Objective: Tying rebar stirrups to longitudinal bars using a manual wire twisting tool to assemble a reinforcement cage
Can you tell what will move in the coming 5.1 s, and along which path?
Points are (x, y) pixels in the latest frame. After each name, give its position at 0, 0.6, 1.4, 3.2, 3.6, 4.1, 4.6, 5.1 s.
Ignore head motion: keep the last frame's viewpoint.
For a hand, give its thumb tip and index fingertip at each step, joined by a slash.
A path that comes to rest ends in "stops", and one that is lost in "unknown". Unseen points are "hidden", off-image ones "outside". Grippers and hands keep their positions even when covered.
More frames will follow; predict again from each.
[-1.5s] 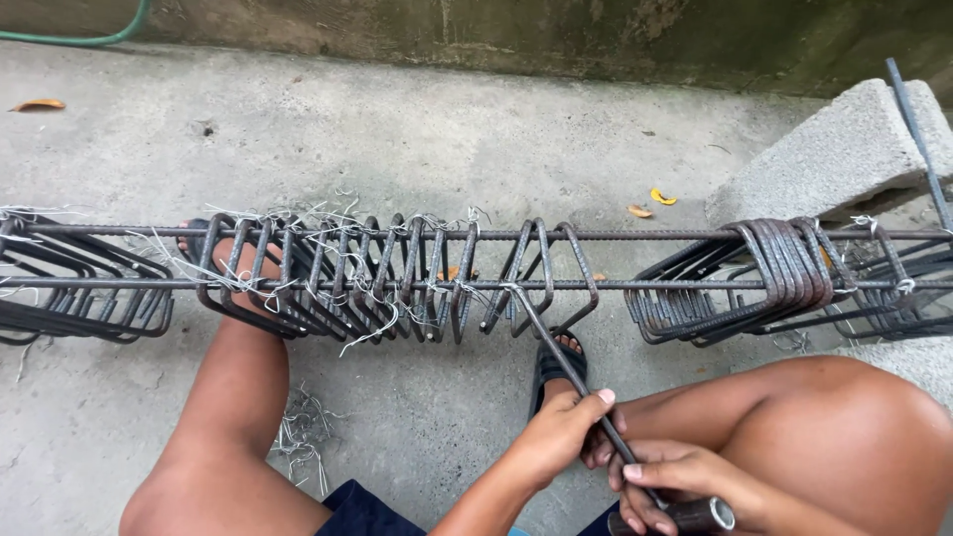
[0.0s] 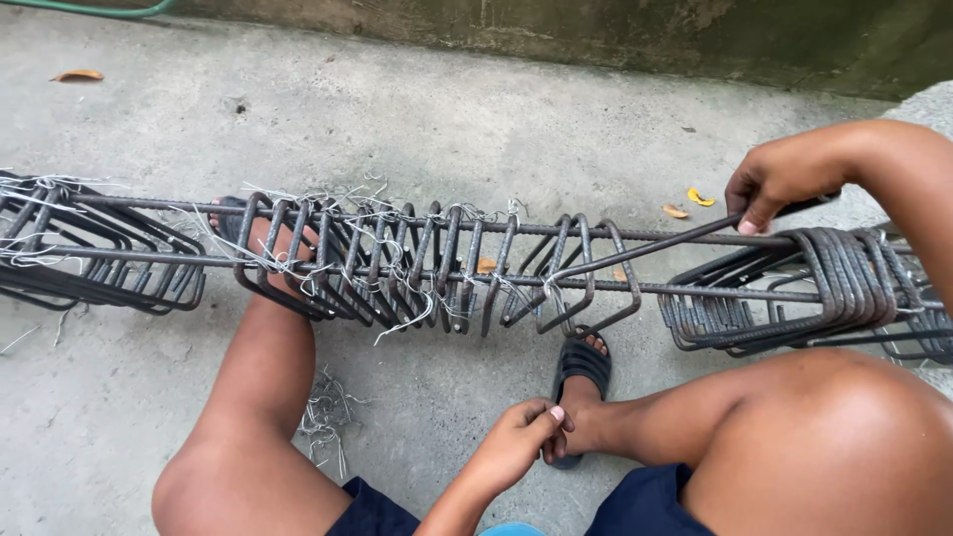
hooked metal wire twisting tool: (692, 234) (686, 247) (706, 335) hidden (669, 381) (595, 312) (619, 301) (627, 303)
thin silver tie wire: (551, 287) (571, 290) (548, 294) (568, 297) stops
left hand: (554, 411)/(567, 433) (555, 412)/(566, 426) (553, 411)/(562, 424) (559, 407)/(571, 418) (541, 384)/(552, 383) (584, 324)/(600, 343) (579, 334)/(572, 348) (572, 328)/(578, 345)
right hand: (751, 233)/(751, 231) (752, 244)/(750, 238) (781, 361)/(769, 352) unknown

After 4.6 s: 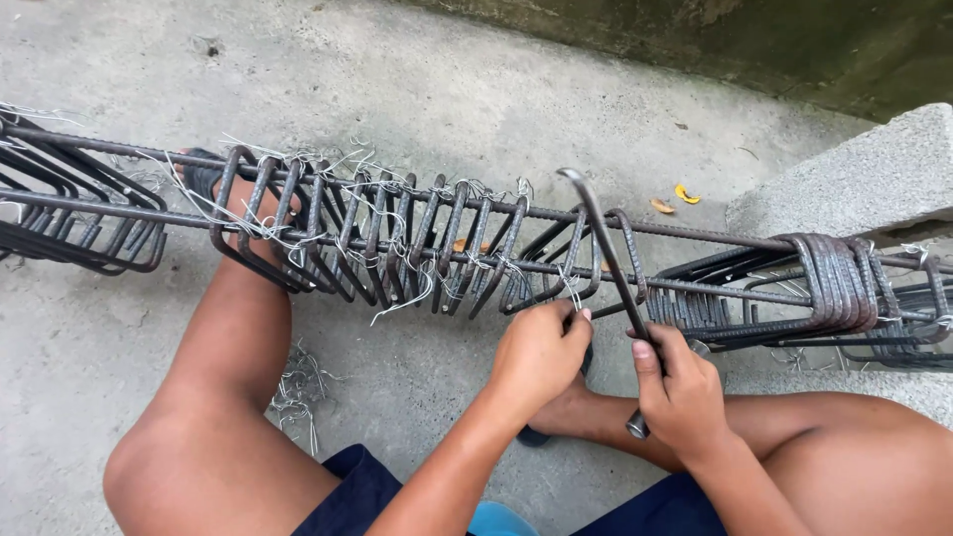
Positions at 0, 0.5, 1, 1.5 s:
hooked metal wire twisting tool: (622, 287) (629, 290) (644, 316) (651, 360)
left hand: (582, 319)/(572, 332) (575, 312)/(579, 330) (556, 265)/(544, 274) (579, 241)/(549, 235)
right hand: (638, 348)/(640, 333) (625, 349)/(626, 334) (658, 374)/(638, 337) (694, 434)/(665, 366)

